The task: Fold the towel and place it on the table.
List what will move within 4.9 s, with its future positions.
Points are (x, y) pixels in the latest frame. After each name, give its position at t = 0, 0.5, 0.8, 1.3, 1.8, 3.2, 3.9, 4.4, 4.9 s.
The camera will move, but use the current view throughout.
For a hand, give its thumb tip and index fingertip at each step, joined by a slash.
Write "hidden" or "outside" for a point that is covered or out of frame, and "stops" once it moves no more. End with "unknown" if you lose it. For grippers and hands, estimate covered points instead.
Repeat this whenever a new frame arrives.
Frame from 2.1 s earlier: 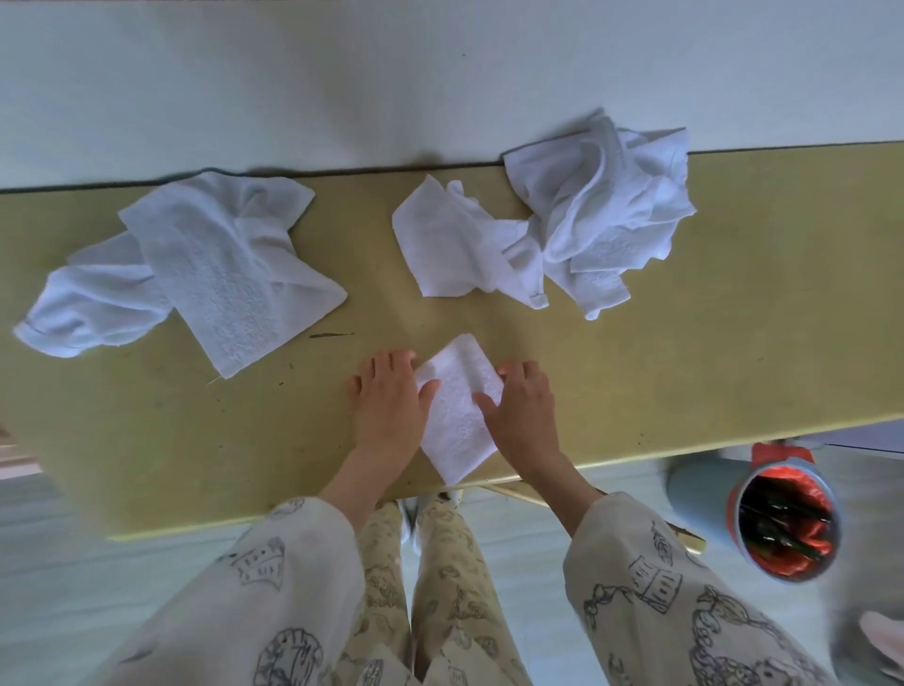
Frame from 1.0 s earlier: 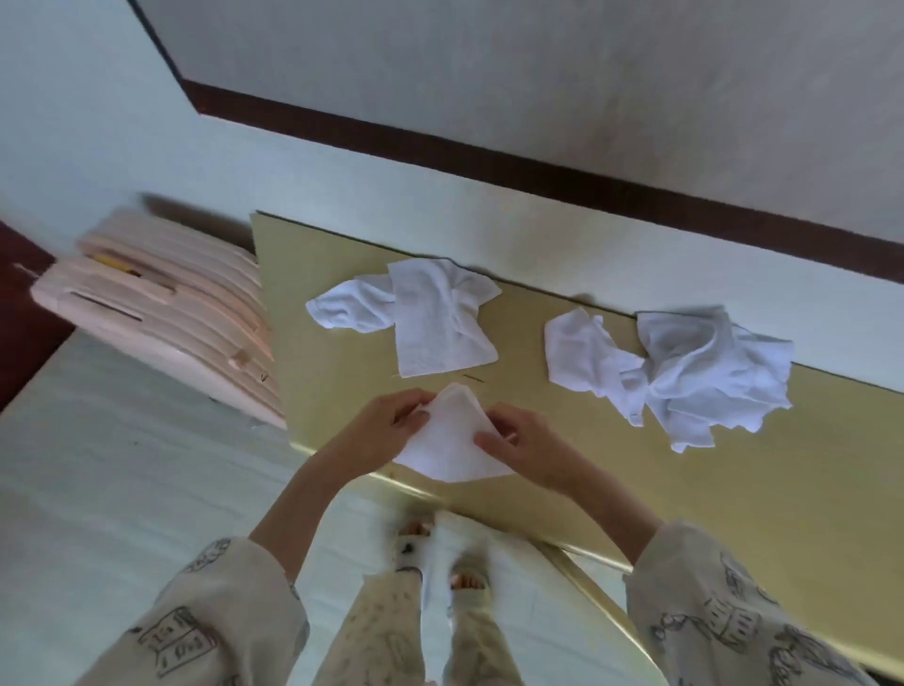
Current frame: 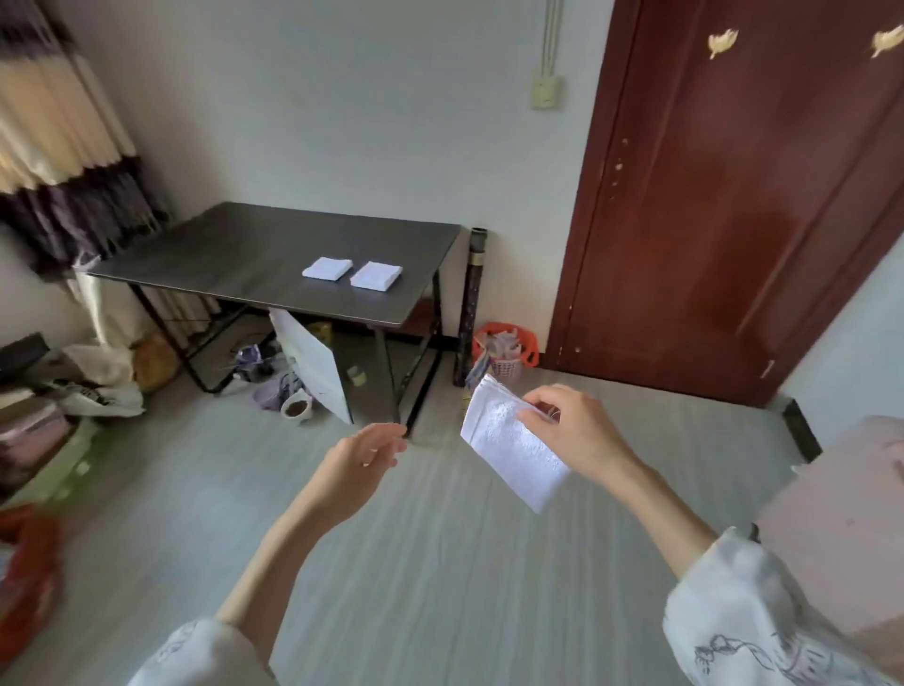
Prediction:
white towel: (511, 446) (322, 288) (277, 237) (267, 212) (309, 206) (325, 268) (319, 259) (319, 259) hidden
left hand: (390, 442)/(407, 430) (253, 314)/(264, 308) (243, 248)/(241, 232) (257, 202)/(258, 205) (299, 189)/(303, 196) (314, 259)/(315, 260) (309, 244)/(313, 246) (367, 255)/(375, 258) (460, 364)/(466, 367)
right hand: (520, 410)/(517, 415) (320, 265)/(320, 269) (276, 218)/(274, 222) (278, 200)/(281, 204) (328, 210)/(324, 213) (343, 266)/(347, 268) (346, 263)/(352, 268) (383, 274)/(384, 278) (450, 421)/(456, 426)

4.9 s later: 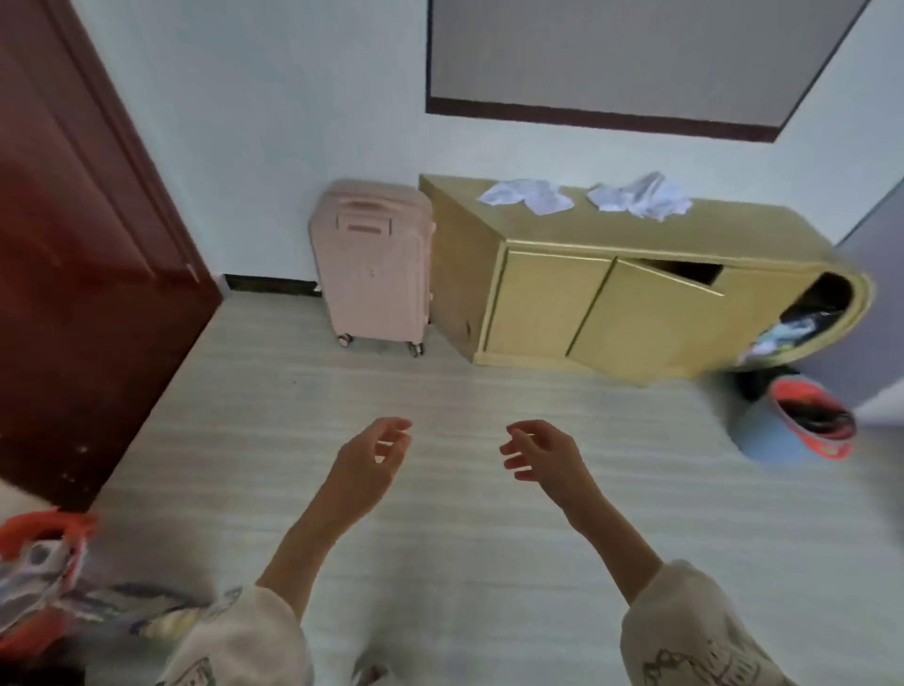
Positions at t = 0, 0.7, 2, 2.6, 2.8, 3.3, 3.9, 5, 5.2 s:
white towel: (541, 197) (541, 197) (545, 189) (577, 149) (584, 137) (604, 120) (599, 142) (582, 211) (579, 217)
left hand: (406, 439)/(415, 428) (556, 217)/(559, 219) (540, 222)/(543, 217) (575, 119)/(576, 121) (571, 95)/(575, 98) (601, 77)/(601, 81) (577, 111)/(576, 113) (548, 208)/(546, 213) (542, 213)/(540, 218)
right hand: (512, 431)/(504, 432) (616, 222)/(608, 223) (579, 199)/(576, 200) (583, 158)/(581, 164) (601, 142)/(599, 149) (607, 124)/(614, 128) (621, 141)/(616, 149) (608, 207)/(605, 211) (600, 211)/(602, 216)

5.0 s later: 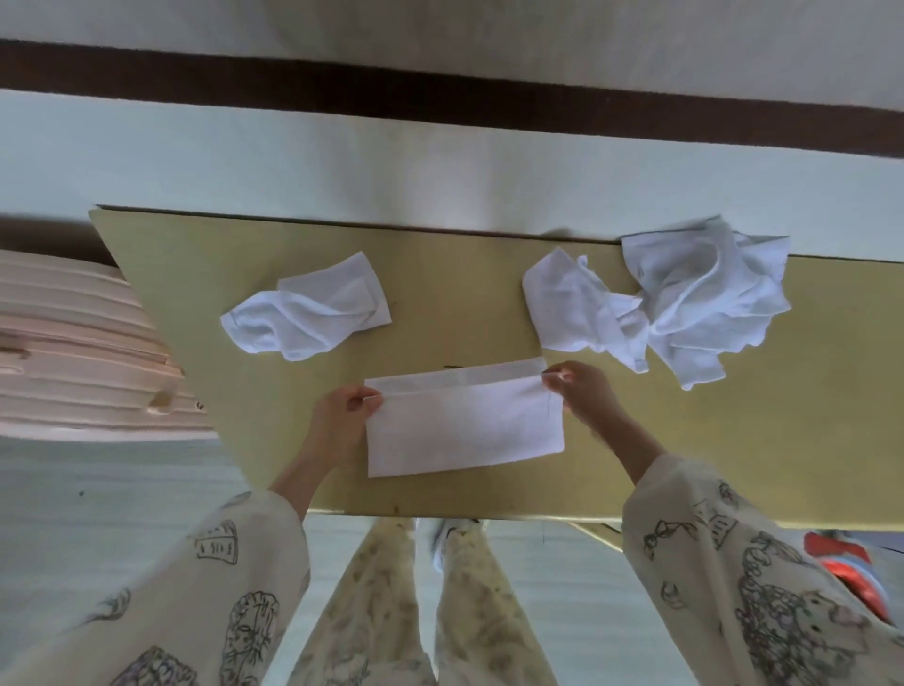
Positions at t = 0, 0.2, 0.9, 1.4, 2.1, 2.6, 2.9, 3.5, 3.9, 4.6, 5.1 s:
left hand: (377, 398)/(379, 396) (372, 388)/(373, 389) (368, 369)/(366, 381) (367, 373)/(363, 386) (443, 363)/(441, 361) (450, 365)/(445, 364) (446, 363)/(444, 364) (440, 342)/(444, 353) (444, 410)/(454, 382) (359, 405)/(344, 394) (385, 418)/(373, 412)
right hand: (544, 379)/(538, 377) (531, 364)/(537, 364) (541, 356)/(540, 356) (538, 355)/(543, 354) (493, 368)/(493, 367) (494, 365)/(494, 368) (491, 365)/(493, 367) (498, 350)/(495, 355) (480, 402)/(479, 372) (473, 404)/(475, 367) (446, 422)/(453, 382)

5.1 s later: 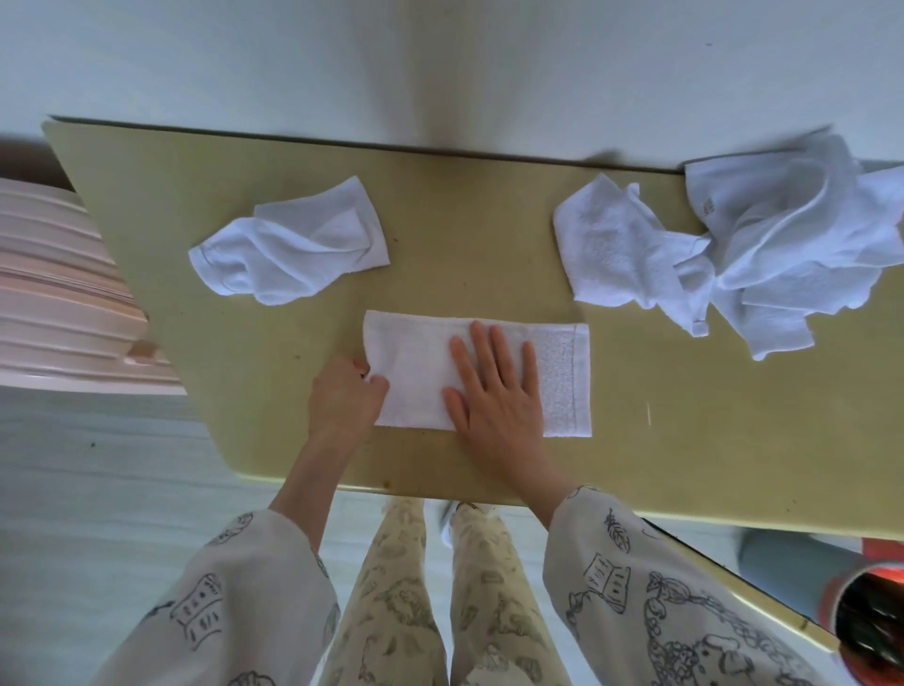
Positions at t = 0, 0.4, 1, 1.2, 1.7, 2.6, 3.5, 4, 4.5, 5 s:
white towel: (466, 373) (474, 374) (533, 368) (535, 371) (539, 371) (536, 374) (534, 376) (523, 397) (503, 424) (364, 432)
left hand: (377, 377)/(364, 369) (415, 367)/(418, 346) (573, 376)/(572, 336) (578, 389)/(580, 348) (528, 382)/(543, 367) (528, 404)/(541, 372) (531, 396)/(510, 339) (515, 354)/(489, 337) (523, 380)/(516, 372) (311, 367)/(328, 358)
right hand: (451, 385)/(462, 338) (468, 374)/(466, 334) (611, 385)/(589, 383) (606, 384)/(592, 385) (584, 384)/(581, 379) (585, 419)/(586, 384) (564, 388)/(571, 340) (550, 368)/(576, 355) (512, 400)/(538, 361) (398, 353)/(439, 386)

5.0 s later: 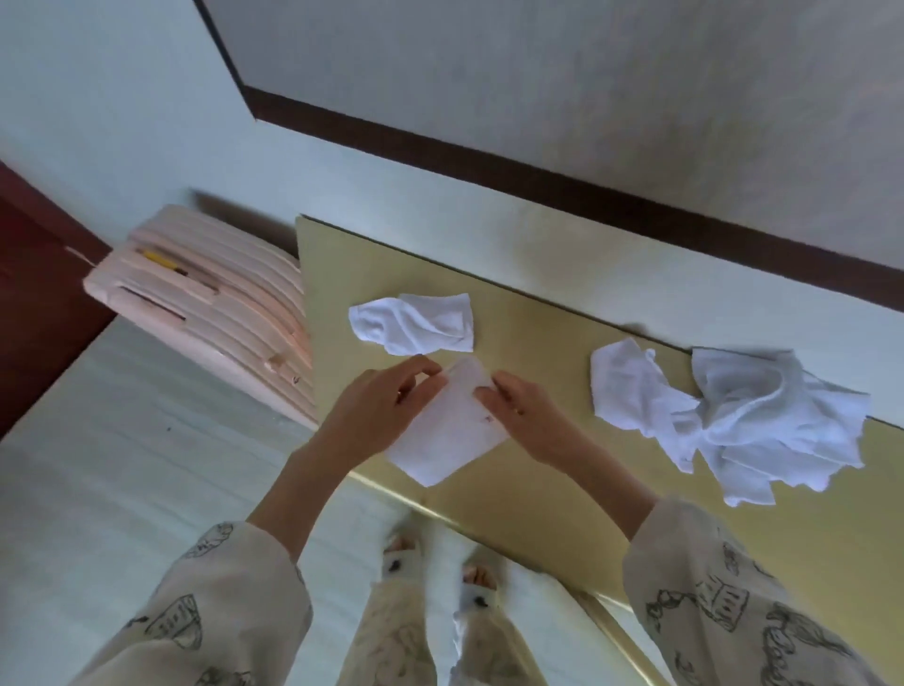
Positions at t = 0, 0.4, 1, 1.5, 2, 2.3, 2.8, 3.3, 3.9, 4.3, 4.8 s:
white towel: (448, 424) outside hidden hidden hidden hidden outside outside outside outside outside
left hand: (437, 378)/(440, 380) outside unknown
right hand: (478, 389)/(497, 410) outside/(79, 517) unknown

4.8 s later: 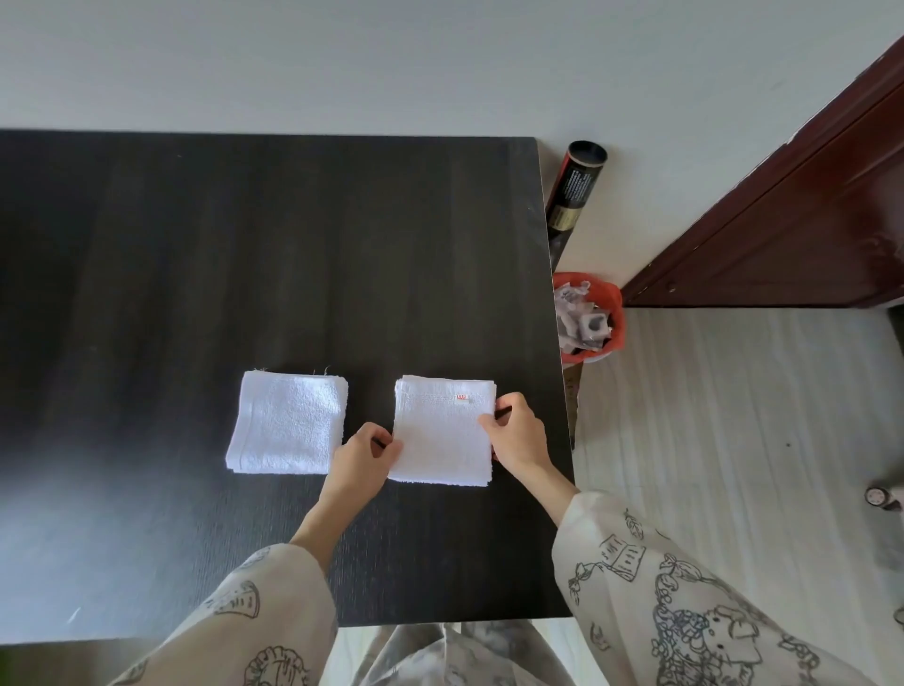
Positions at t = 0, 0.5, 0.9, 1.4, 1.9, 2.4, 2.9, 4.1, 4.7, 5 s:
left hand: (398, 439)/(391, 441) (452, 469)/(454, 445) outside/(771, 672) outside outside outside outside outside outside outside
right hand: (483, 411)/(495, 405) (587, 514)/(587, 503) outside outside outside outside outside outside unknown

